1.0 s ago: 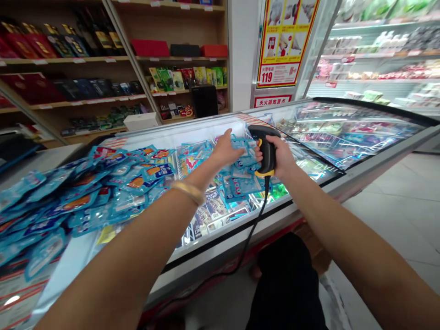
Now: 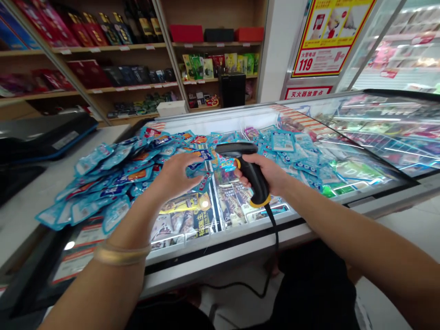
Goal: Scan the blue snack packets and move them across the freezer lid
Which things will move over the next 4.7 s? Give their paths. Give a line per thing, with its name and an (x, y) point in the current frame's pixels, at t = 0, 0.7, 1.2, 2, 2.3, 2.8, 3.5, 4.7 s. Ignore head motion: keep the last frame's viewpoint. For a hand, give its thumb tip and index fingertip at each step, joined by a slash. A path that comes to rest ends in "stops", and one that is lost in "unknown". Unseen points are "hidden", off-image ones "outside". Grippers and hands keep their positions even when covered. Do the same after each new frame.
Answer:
black and yellow barcode scanner: (252, 170) (250, 175) (254, 170) (254, 171) (254, 171) (252, 175) (329, 142) (241, 164)
blue snack packet: hidden (200, 175) (186, 166) (205, 160) (200, 160) (205, 164) hidden (281, 142)
left hand: (203, 176)/(204, 161) (202, 186)/(206, 166) (197, 163)/(194, 160) (198, 161)/(189, 154) (203, 164)/(197, 162) (206, 169)/(202, 168) unknown
right hand: (240, 157)/(237, 166) (241, 164)/(236, 172) (247, 158)/(241, 165) (247, 159)/(243, 167) (248, 159)/(242, 166) (244, 162)/(238, 171) (326, 131)/(319, 135) (234, 152)/(231, 158)

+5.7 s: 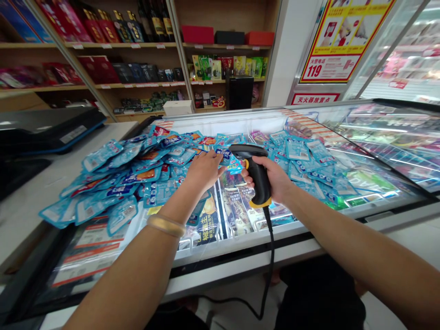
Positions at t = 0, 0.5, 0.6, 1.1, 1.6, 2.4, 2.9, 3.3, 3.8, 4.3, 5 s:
black and yellow barcode scanner: (257, 171) (260, 169) (261, 169) (260, 170) (258, 176) (325, 151) (341, 153) (324, 151) (253, 183) (255, 187) (252, 195)
blue snack packet: (223, 158) (212, 151) (213, 157) (208, 153) (218, 161) (267, 139) (301, 147) hidden hidden hidden hidden
blue snack packet: hidden hidden hidden hidden hidden hidden hidden hidden (202, 187) (195, 176) (192, 175)
left hand: (223, 166)/(222, 159) (201, 147)/(202, 148) (202, 149)/(203, 151) (225, 160)/(209, 148) (225, 166)/(219, 159) (272, 141)/(256, 130) (300, 160)/(294, 140) (240, 165)/(236, 147) (205, 206)/(201, 174) (202, 170)/(194, 164) (199, 165)/(193, 165)
right hand: (250, 158)/(245, 164) (254, 156)/(248, 163) (254, 156)/(250, 165) (253, 157)/(250, 167) (251, 163)/(246, 170) (324, 137)/(313, 143) (340, 142)/(332, 147) (319, 138)/(311, 145) (244, 169)/(240, 177) (245, 176)/(241, 182) (239, 186)/(238, 195)

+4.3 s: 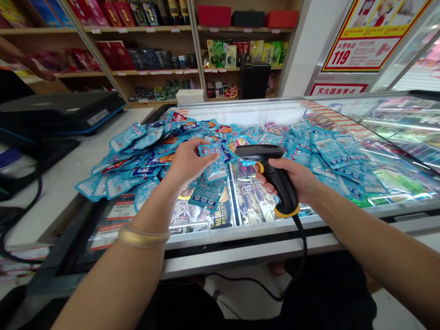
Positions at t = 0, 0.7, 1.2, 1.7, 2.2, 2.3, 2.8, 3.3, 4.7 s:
black and yellow barcode scanner: (276, 175) (273, 183) (332, 150) (374, 153) (358, 148) (329, 154) (273, 193) (280, 185) (301, 171)
blue snack packet: (213, 161) (211, 160) (263, 134) (326, 132) (315, 156) hidden hidden hidden hidden
blue snack packet: (208, 192) (208, 192) (208, 192) (208, 192) (208, 192) (208, 192) (213, 182) (214, 166) (235, 156)
left hand: (220, 156)/(212, 150) (218, 150)/(211, 151) (259, 139)/(250, 123) (314, 142)/(311, 130) (254, 143)/(250, 132) (236, 160)/(232, 147) (217, 202)/(213, 170) (226, 172)/(211, 157) (241, 163)/(230, 146)
right hand: (267, 163)/(261, 170) (261, 172)/(257, 182) (328, 136)/(313, 144) (374, 139)/(362, 143) (352, 134)/(340, 139) (323, 141)/(313, 148) (263, 182)/(257, 188) (278, 174)/(266, 180) (301, 158)/(283, 165)

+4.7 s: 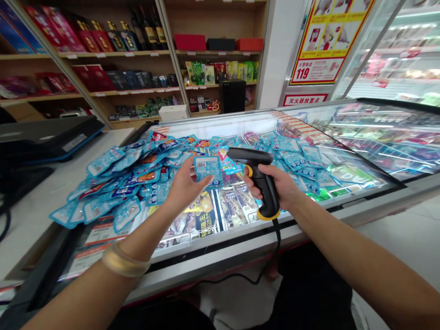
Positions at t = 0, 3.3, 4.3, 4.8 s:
black and yellow barcode scanner: (261, 178) (241, 171) (238, 181) (238, 184)
blue snack packet: hidden (164, 195) (185, 166) (190, 165)
left hand: (216, 175)/(207, 160) (188, 151)/(180, 115) (181, 164)/(177, 172) (189, 166)/(183, 173)
right hand: (258, 168)/(248, 174) (235, 161)/(231, 167) (228, 171)/(226, 178) (226, 173)/(225, 181)

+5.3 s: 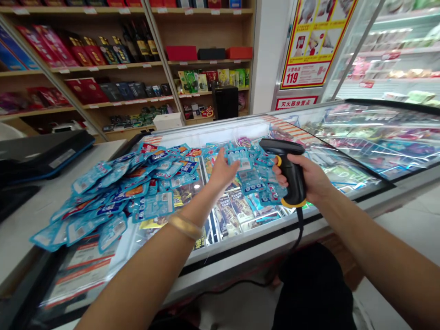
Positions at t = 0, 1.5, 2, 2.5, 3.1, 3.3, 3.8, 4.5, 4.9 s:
black and yellow barcode scanner: (291, 168) (218, 184) (222, 189) (223, 189) (222, 193) (221, 195) (246, 175) (295, 168) (267, 167)
blue snack packet: (156, 205) (156, 205) (156, 205) (168, 207) (183, 189) (183, 190) (203, 177) (253, 170) hidden
right hand: (284, 157)/(276, 163) (207, 175)/(204, 181) (212, 179)/(211, 186) (214, 179)/(211, 185) (209, 183)/(208, 191) (209, 185)/(208, 193) (238, 164)/(233, 172) (289, 158)/(284, 162) (259, 155)/(254, 161)

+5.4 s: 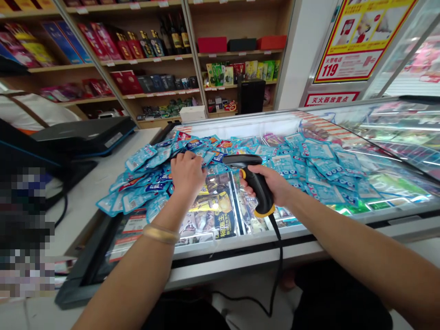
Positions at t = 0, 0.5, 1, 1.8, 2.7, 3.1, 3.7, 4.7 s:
black and yellow barcode scanner: (256, 181) (261, 176) (263, 176) (263, 178) (269, 172) (342, 158) (341, 158) (261, 177)
blue snack packet: (205, 159) (211, 164) (217, 171) (218, 165) (230, 164) (281, 150) (280, 156) hidden
left hand: (203, 168)/(203, 164) (202, 159)/(200, 154) (225, 171)/(221, 164) (218, 168)/(215, 176) (231, 170)/(223, 163) (287, 158)/(271, 145) (288, 166)/(272, 148) (221, 179)/(218, 176)
right hand: (246, 169)/(242, 175) (253, 164)/(249, 171) (256, 163)/(251, 170) (254, 165)/(249, 173) (262, 159)/(259, 166) (336, 147)/(328, 151) (337, 145)/(328, 151) (252, 164)/(248, 171)

